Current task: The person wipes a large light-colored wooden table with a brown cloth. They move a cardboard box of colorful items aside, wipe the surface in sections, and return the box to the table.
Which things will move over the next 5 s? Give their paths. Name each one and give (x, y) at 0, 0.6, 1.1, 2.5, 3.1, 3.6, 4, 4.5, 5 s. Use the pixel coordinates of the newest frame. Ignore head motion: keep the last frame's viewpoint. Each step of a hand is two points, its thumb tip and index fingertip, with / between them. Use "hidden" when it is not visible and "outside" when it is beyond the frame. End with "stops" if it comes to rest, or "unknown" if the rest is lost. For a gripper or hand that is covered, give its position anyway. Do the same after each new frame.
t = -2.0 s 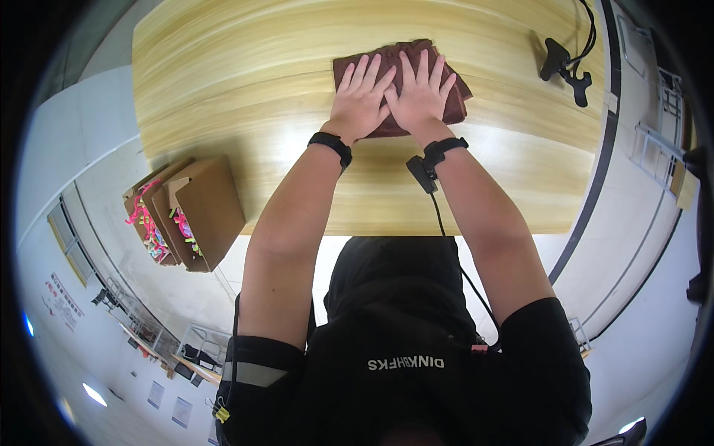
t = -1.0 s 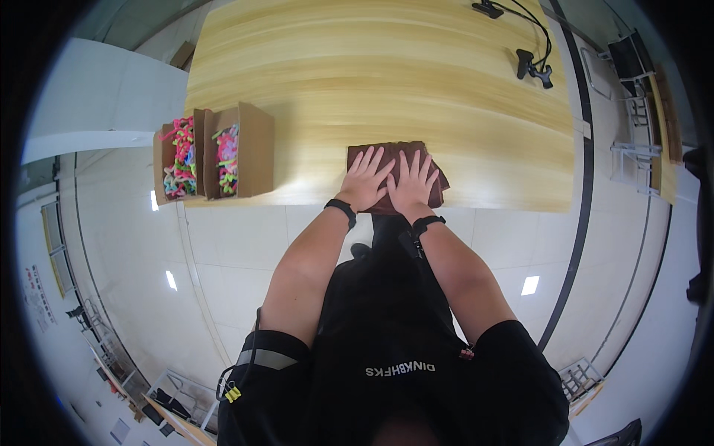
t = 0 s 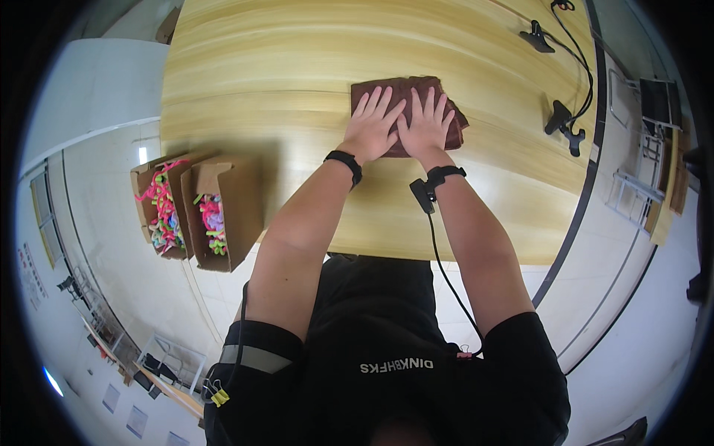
brown cloth: (406, 116) (362, 216) (377, 156) (374, 170) (506, 215) (579, 293) (570, 295) (618, 295) (651, 223)
left hand: (396, 132)/(402, 101) (352, 232)/(358, 208) (368, 169)/(374, 142) (338, 181)/(331, 179) (520, 227)/(519, 220) (582, 289)/(584, 284) (575, 295)/(576, 291) (621, 292)/(622, 291) (652, 217)/(651, 214)

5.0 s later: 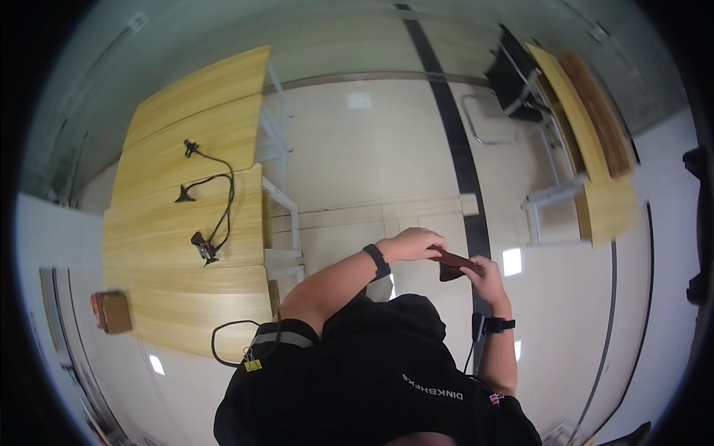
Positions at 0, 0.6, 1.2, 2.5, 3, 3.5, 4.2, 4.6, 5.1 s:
brown cloth: (453, 264) (439, 116) (341, 62) (312, 83) (311, 84) (306, 79) (311, 82) (318, 74) (267, 88)
black gooseneck clamp holders: (212, 198) (212, 198) (212, 198) (205, 197) (195, 228) (201, 224) (211, 232) (206, 237) (206, 237)
left hand: (439, 256)/(441, 250) (437, 105)/(434, 107) (267, 121)/(267, 127) (219, 227)/(228, 216) (220, 267)/(226, 249) (220, 267)/(227, 253) (232, 266)/(241, 253) (241, 272)/(250, 279) (257, 85)/(253, 90)
right hand: (464, 267)/(466, 265) (443, 118)/(437, 108) (340, 59)/(337, 56) (308, 78)/(311, 80) (306, 79)/(311, 80) (301, 76)/(306, 76) (306, 75)/(310, 76) (312, 64)/(311, 67) (269, 70)/(260, 76)

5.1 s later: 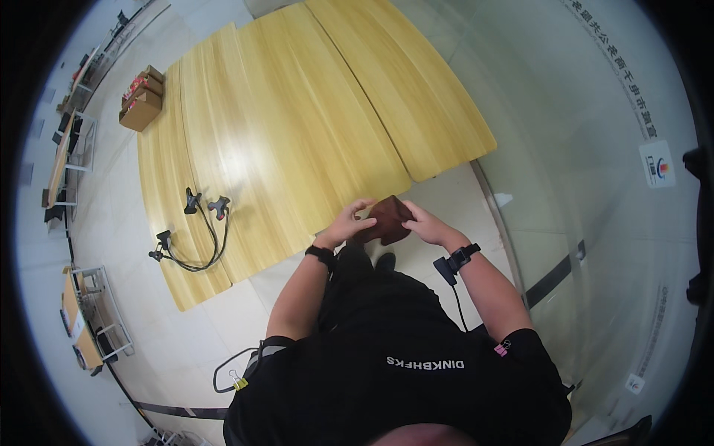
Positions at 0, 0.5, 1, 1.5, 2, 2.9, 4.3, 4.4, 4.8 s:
brown cloth: (383, 221) (371, 179) (293, 109) (324, 147) (324, 147) (307, 162) (355, 189) (370, 180) (349, 121)
left hand: (372, 217)/(368, 207) (358, 164)/(356, 166) (301, 140)/(294, 135) (314, 141)/(301, 127) (333, 100)/(323, 97) (325, 185)/(310, 166) (377, 186)/(363, 171) (389, 174)/(378, 157) (364, 111)/(355, 95)
right hand: (405, 222)/(395, 207) (377, 157)/(378, 161) (334, 121)/(327, 117) (380, 80)/(367, 72) (406, 63)/(394, 58) (426, 166)/(437, 132) stops

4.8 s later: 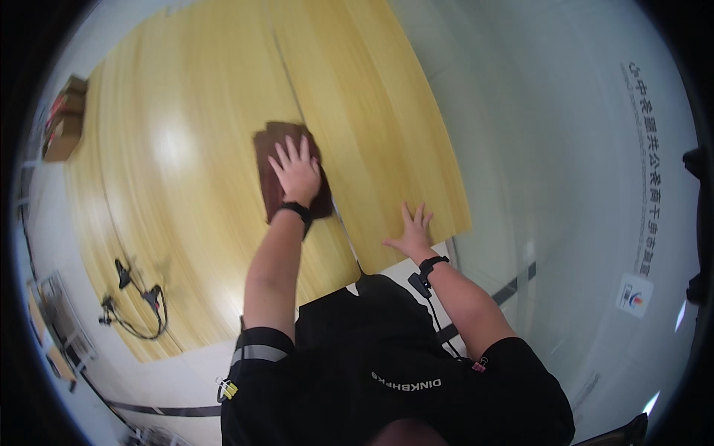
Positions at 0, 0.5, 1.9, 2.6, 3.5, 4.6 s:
brown cloth: (292, 172) (286, 159) (257, 114) (295, 268) (251, 135) (254, 182)
left hand: (313, 160)/(303, 136) (308, 150)/(298, 128) (277, 110)/(269, 90) (320, 272)/(301, 254) (271, 137)/(259, 114) (280, 181)/(260, 156)

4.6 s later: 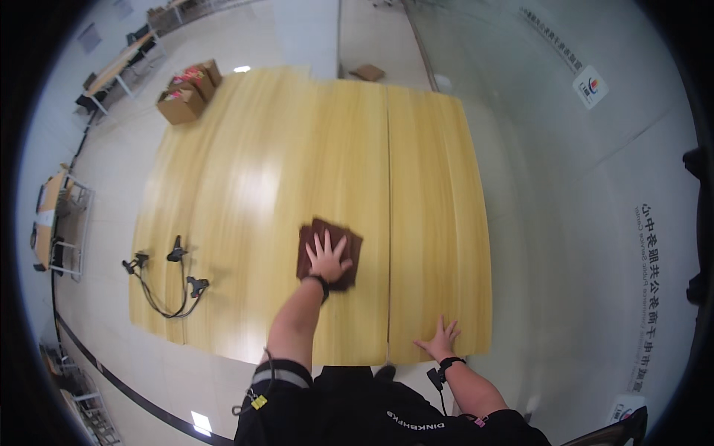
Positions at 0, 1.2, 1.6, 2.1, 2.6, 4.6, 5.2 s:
brown cloth: (329, 254) (314, 336) (312, 224) (300, 264) (298, 336) (352, 225) (354, 308)
left hand: (351, 263)/(344, 237) (337, 348)/(329, 324) (334, 231)/(328, 206) (321, 273)/(314, 248) (316, 346)/(308, 327) (371, 225)/(365, 206) (370, 310)/(369, 290)

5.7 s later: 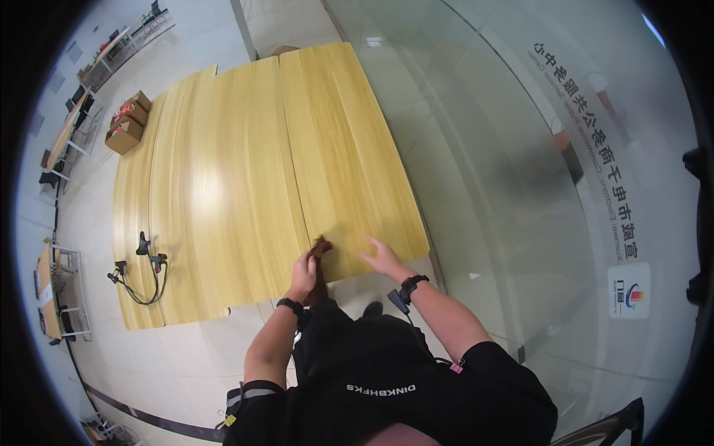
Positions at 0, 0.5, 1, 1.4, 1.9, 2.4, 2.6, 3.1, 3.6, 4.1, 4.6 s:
brown cloth: (318, 265) (351, 227) (329, 167) (334, 224) (342, 226) (320, 137) (317, 133) (331, 212) (347, 241) (328, 127) (342, 158)
left hand: (313, 257)/(315, 250) (352, 237)/(345, 207) (298, 179)/(301, 166) (283, 230)/(285, 215) (268, 269)/(257, 236) (267, 278)/(256, 245) (267, 277)/(255, 244) (267, 269)/(255, 235) (266, 268)/(253, 235) (266, 278)/(254, 244) (264, 274)/(252, 240)
right hand: (357, 255)/(362, 231) (357, 217)/(352, 211) (359, 161)/(346, 157) (369, 252)/(361, 230) (316, 236)/(327, 214) (299, 153)/(305, 135) (299, 147)/(303, 130) (318, 234)/(316, 213) (330, 264)/(329, 239) (311, 144)/(314, 125) (328, 178)/(329, 156)

